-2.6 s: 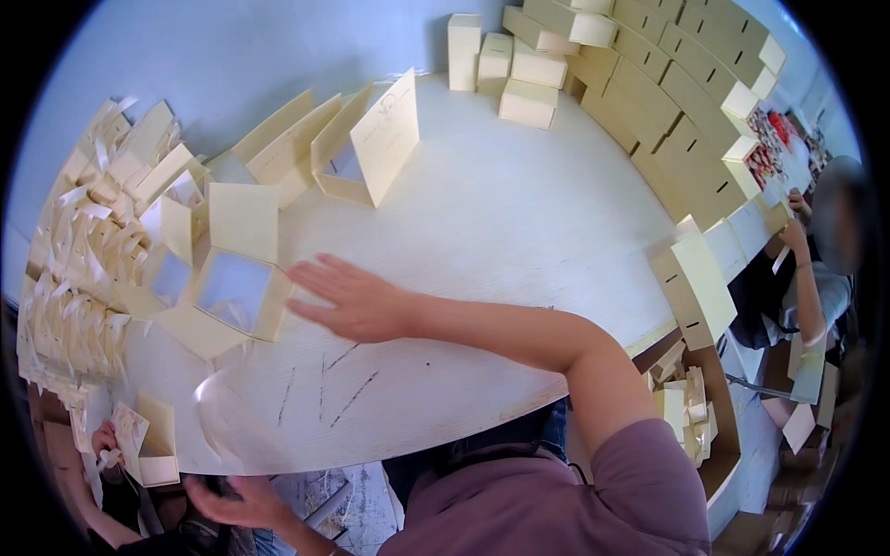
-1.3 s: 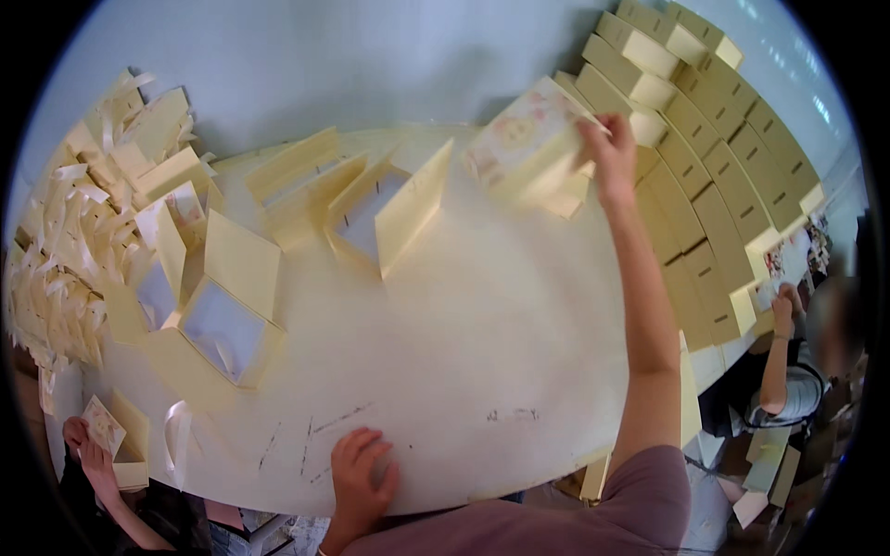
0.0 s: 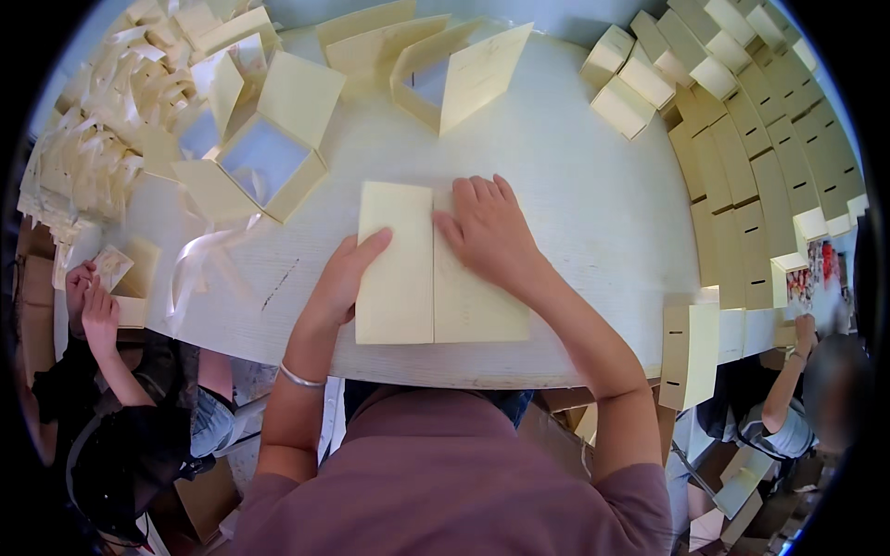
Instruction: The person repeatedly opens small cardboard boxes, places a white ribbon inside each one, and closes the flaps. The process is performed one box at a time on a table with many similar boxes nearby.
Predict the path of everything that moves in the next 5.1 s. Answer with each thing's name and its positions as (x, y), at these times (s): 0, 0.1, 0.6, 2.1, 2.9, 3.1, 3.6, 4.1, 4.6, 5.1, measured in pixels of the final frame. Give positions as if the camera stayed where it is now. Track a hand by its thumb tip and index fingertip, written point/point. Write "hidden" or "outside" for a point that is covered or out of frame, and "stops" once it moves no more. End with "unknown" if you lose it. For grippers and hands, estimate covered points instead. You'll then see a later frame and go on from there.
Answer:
cream double-flap gift box: (437, 264) (435, 265) (464, 259) (472, 261) (482, 259) (483, 258) (472, 258) (433, 258) (476, 253) (455, 245)
white satin ribbon: hidden (442, 273) (442, 273) (526, 291) (532, 300) (531, 302) (556, 203) (644, 170) (623, 104) (498, 162)
left hand: (383, 228)/(404, 235) (377, 236)/(397, 240) (379, 252)/(398, 253) (384, 251)/(391, 232) (379, 254)/(385, 236) (368, 237)/(390, 230) (330, 243)/(334, 248) (296, 236)/(308, 230) (392, 171)/(415, 171) (306, 245)/(303, 224)
right hand: (461, 209)/(471, 193) (444, 193)/(457, 179) (576, 206)/(577, 171) (481, 234)/(482, 243) (463, 239)/(469, 242) (443, 234)/(442, 238) (597, 188)/(593, 180) (791, 185)/(776, 129) (800, 137)/(786, 52) (559, 159)/(522, 153)

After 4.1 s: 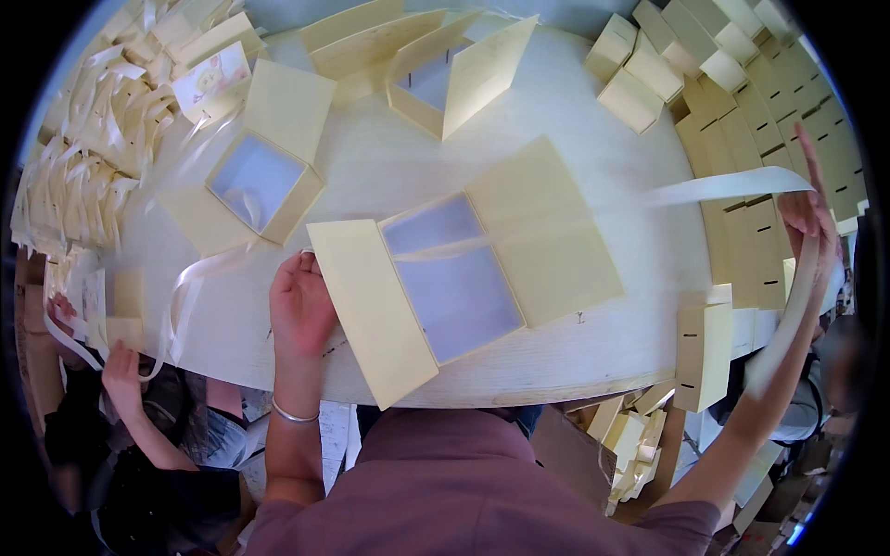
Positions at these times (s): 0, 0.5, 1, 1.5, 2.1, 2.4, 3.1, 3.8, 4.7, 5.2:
cream double-flap gift box: (448, 278) (493, 268) (478, 274) (488, 272) (501, 269) (500, 271) (495, 272) (490, 272) (376, 248) (272, 178)
white satin ribbon: (681, 192) (669, 124) (523, 183) (507, 267) (559, 251) (554, 242) (566, 240) (557, 228) (243, 351) (234, 339)
left hand: (298, 259)/(311, 252) (397, 184)/(423, 183) (311, 279)/(306, 253) (390, 311)/(371, 246) (381, 312)/(380, 258) (375, 313)/(377, 260) (336, 299)/(371, 257) (407, 322)/(412, 295) (165, 376)/(180, 380) (368, 364)/(360, 344)

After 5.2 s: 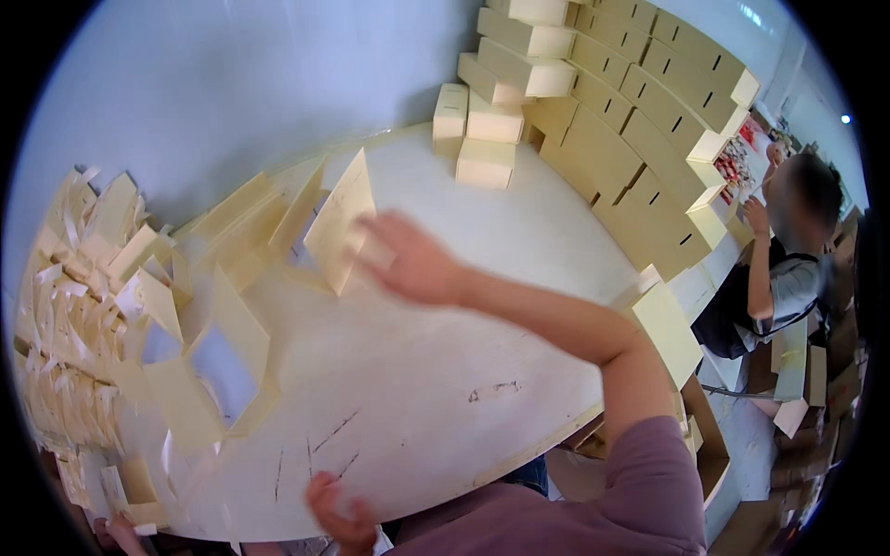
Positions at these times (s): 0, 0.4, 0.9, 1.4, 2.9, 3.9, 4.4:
white satin ribbon: (248, 506) (237, 499) (221, 489) stops
cream double-flap gift box: (526, 69) (526, 71) (434, 198) (428, 401) (419, 415) (408, 442) (407, 437)
left hand: (357, 494)/(342, 482) (386, 474)/(378, 460) (383, 481)/(372, 467) (403, 424)/(379, 377) (334, 404)/(349, 376) (332, 425)/(338, 391) (318, 400)/(331, 371)
right hand: (371, 266)/(344, 244) (532, 88)/(513, 55) (494, 159)/(482, 131) (400, 354)/(404, 323) (454, 502)/(438, 470) (489, 356)/(475, 346) (443, 456)/(423, 442)

